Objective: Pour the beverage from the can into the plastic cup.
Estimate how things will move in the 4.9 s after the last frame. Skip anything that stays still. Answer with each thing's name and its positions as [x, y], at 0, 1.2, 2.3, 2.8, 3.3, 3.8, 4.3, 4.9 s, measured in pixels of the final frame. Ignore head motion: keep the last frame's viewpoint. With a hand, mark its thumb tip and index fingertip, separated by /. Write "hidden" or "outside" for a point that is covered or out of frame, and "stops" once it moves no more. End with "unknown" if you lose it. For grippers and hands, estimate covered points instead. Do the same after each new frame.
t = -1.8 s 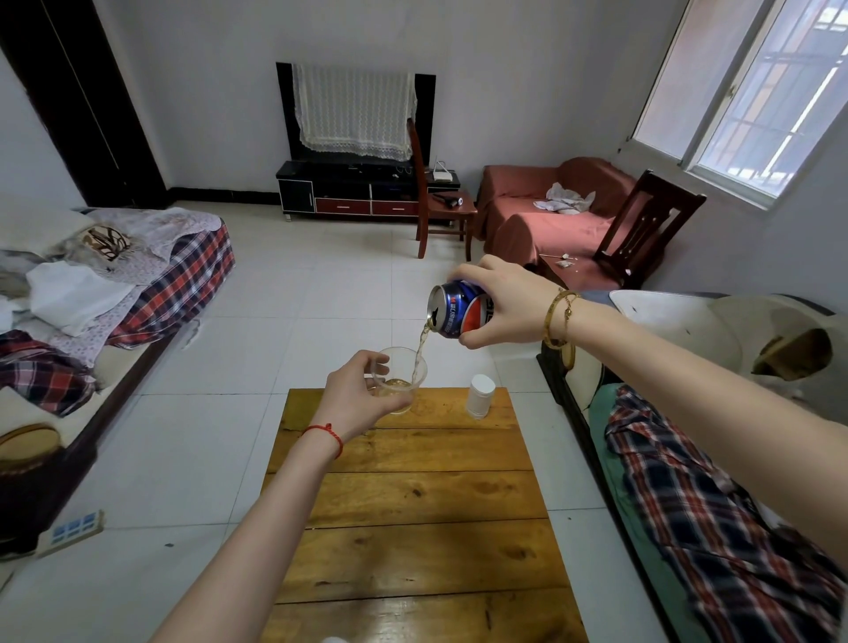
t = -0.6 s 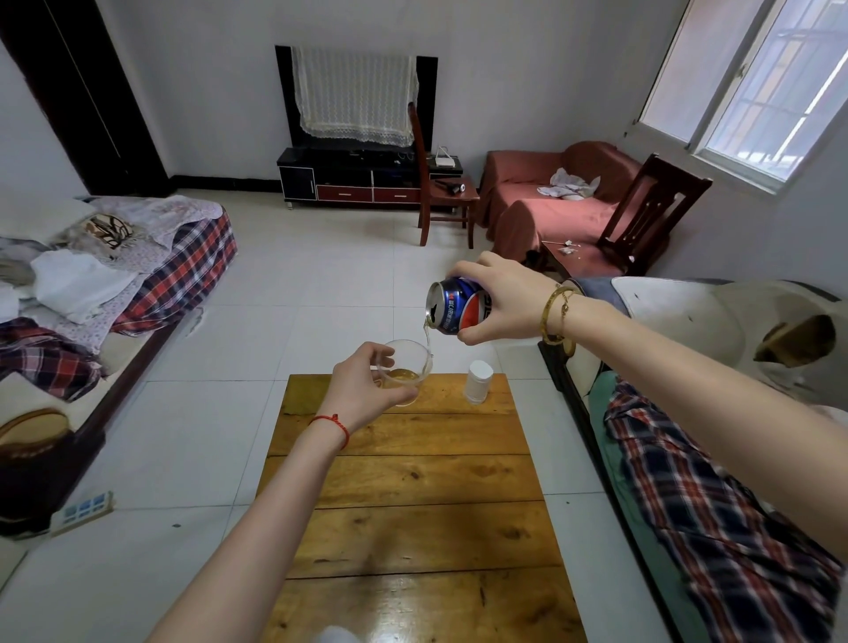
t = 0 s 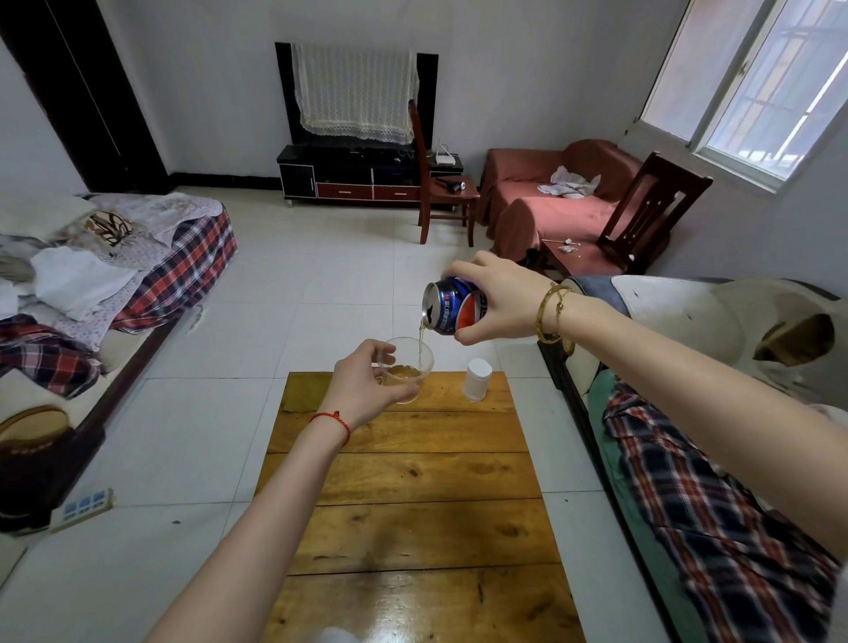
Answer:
blue Pepsi can: [454, 306] [461, 306] [460, 309] [460, 323] [460, 334] [457, 324] [466, 354] [464, 472]
clear plastic cup: [401, 367] [409, 372] [413, 374] [417, 378] [418, 380] [414, 372] [388, 390] [372, 482]
left hand: [421, 387]/[395, 349] [426, 392]/[401, 352] [430, 393]/[405, 355] [433, 396]/[408, 357] [434, 397]/[409, 359] [431, 389]/[406, 351] [407, 404]/[382, 373] [387, 493]/[367, 467]
right hand: [452, 337]/[442, 281] [463, 336]/[448, 279] [463, 338]/[447, 280] [460, 351]/[445, 295] [461, 358]/[446, 305] [453, 350]/[445, 300] [453, 366]/[467, 333] [451, 487]/[467, 464]

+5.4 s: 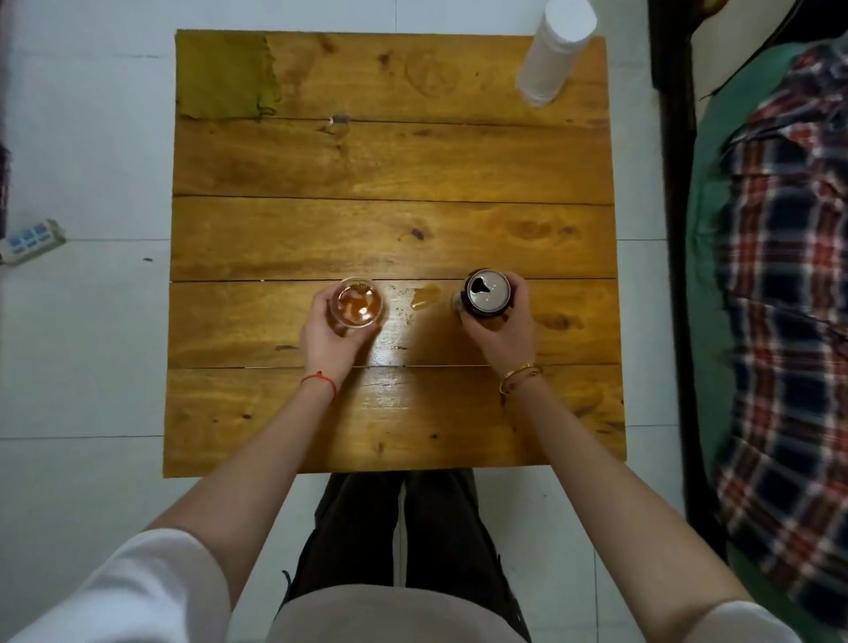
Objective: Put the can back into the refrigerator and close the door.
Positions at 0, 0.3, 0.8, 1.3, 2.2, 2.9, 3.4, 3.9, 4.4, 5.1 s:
blue Pepsi can: [485, 297] [485, 299] [484, 301] [483, 310] [375, 500] outside outside hidden hidden hidden
left hand: [379, 329]/[346, 291] [384, 331]/[345, 292] [417, 337]/[427, 338] [438, 315]/[453, 319] [299, 480]/[341, 499] outside outside outside unknown
right hand: [458, 314]/[493, 278] [461, 319]/[497, 281] [471, 321]/[503, 284] [476, 331]/[506, 287] [394, 539]/[429, 412] outside unknown

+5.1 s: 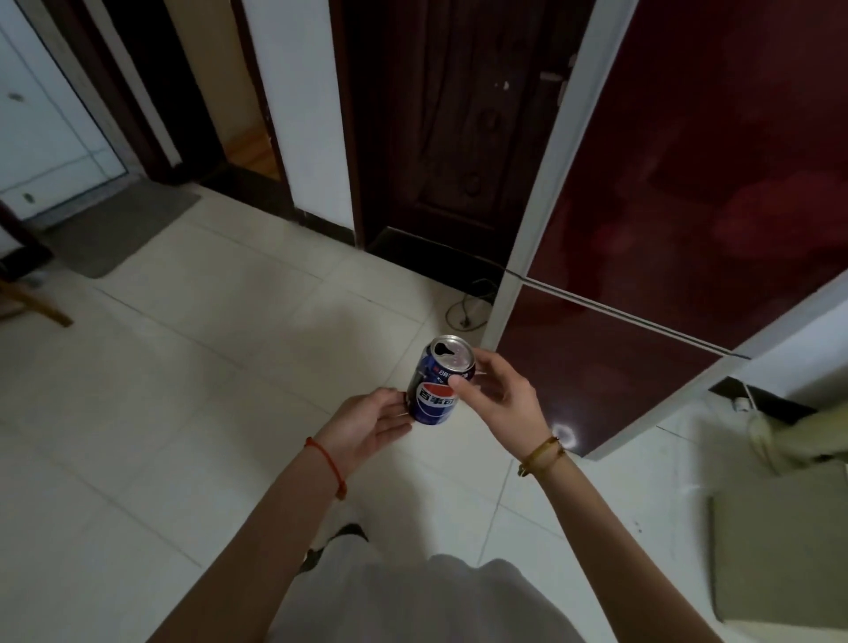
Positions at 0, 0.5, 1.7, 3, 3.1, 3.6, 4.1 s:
blue Pepsi can: [439, 381] [372, 275] [448, 147] [532, 166] [555, 174] [702, 235] outside
dark red upper refrigerator door: [702, 166] [702, 166] [787, 143] outside outside outside outside
left hand: [396, 394]/[414, 401] [359, 314]/[359, 297] [448, 181]/[447, 153] [508, 203]/[537, 176] [528, 210]/[559, 183] [659, 288]/[697, 238] outside
right hand: [452, 380]/[461, 354] [384, 279]/[404, 269] [544, 118]/[554, 121] [618, 253]/[661, 205] [640, 281]/[693, 232] [833, 421]/outside outside

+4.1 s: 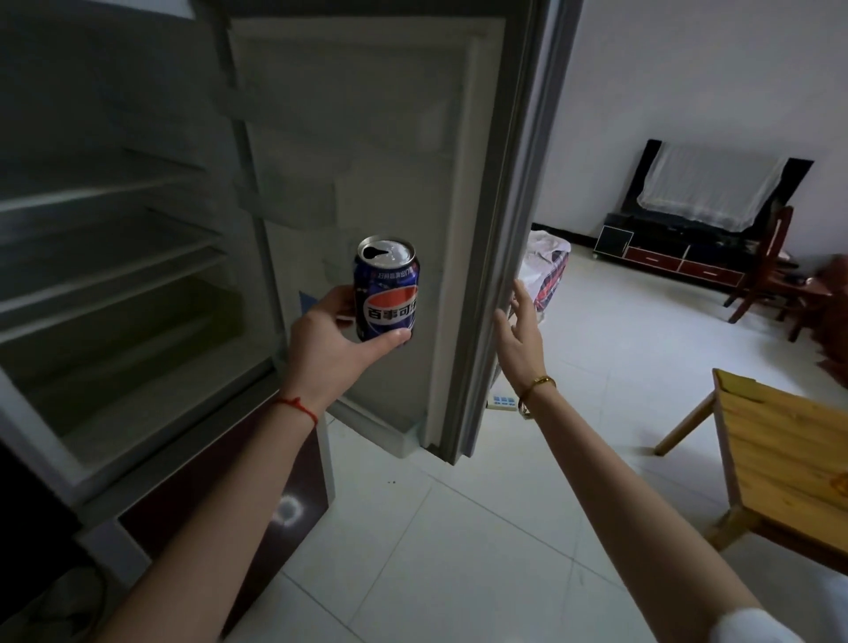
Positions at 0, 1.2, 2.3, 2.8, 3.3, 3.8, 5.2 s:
blue Pepsi can: [386, 289] [450, 219] [468, 220] [468, 220] [468, 220] hidden hidden
dark red upper refrigerator door: [391, 225] [386, 199] [388, 206] [428, 225] [403, 246] [308, 258] [135, 203]
left hand: [406, 335]/[373, 301] [455, 244]/[450, 226] [470, 259]/[456, 231] [496, 303]/[464, 273] [436, 337]/[391, 315] [345, 392]/[296, 371] outside
right hand: [497, 310]/[515, 281] [532, 223]/[526, 226] [533, 231]/[530, 227] [544, 262]/[535, 248] [508, 314]/[501, 281] [375, 373]/[362, 322] outside

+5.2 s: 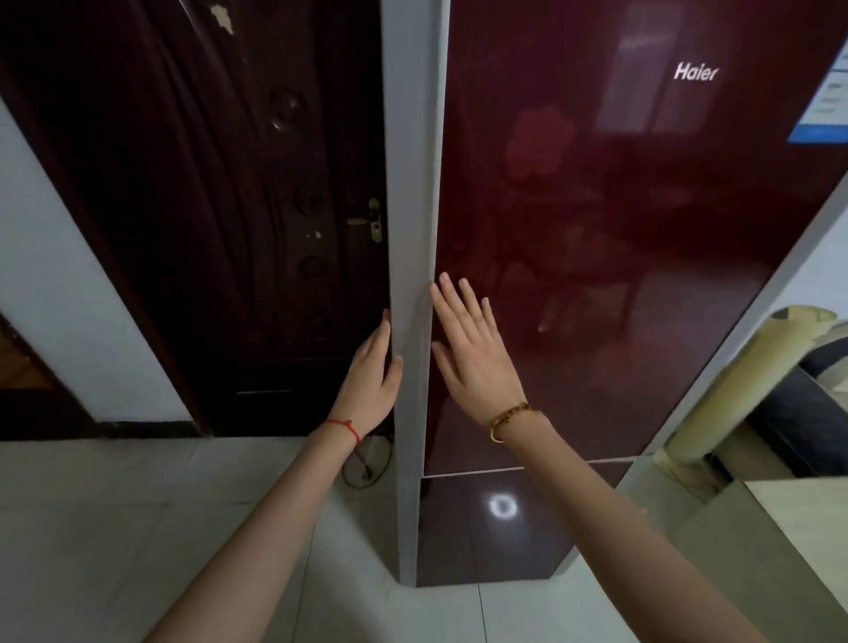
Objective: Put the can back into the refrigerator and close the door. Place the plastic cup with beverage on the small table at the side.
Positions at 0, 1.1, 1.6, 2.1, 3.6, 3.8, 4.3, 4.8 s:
dark red upper refrigerator door: [603, 232] [559, 338] stops
left hand: [403, 354]/[389, 307] [370, 399]/[369, 346] [419, 481]/[439, 433] outside unknown
right hand: [439, 339]/[441, 287] [446, 397]/[466, 352] [519, 538]/[555, 493] outside unknown

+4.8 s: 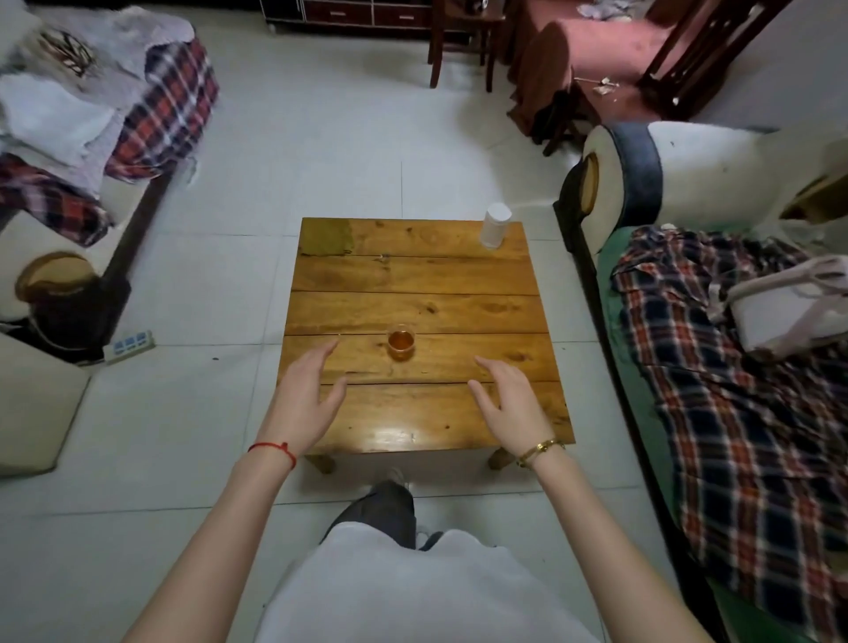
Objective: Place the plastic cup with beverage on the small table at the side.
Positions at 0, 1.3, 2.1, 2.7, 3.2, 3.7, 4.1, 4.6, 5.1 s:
clear plastic cup: [400, 343] [400, 342] [393, 310] [302, 363] outside outside outside outside outside
left hand: [347, 377]/[336, 337] [405, 361]/[393, 333] [406, 325]/[390, 298] [330, 377]/[292, 345] [14, 515]/outside outside outside outside outside
right hand: [471, 381]/[476, 357] [424, 352]/[413, 353] [417, 327]/[405, 332] [345, 364]/[329, 376] [66, 482]/[41, 504] outside outside outside outside

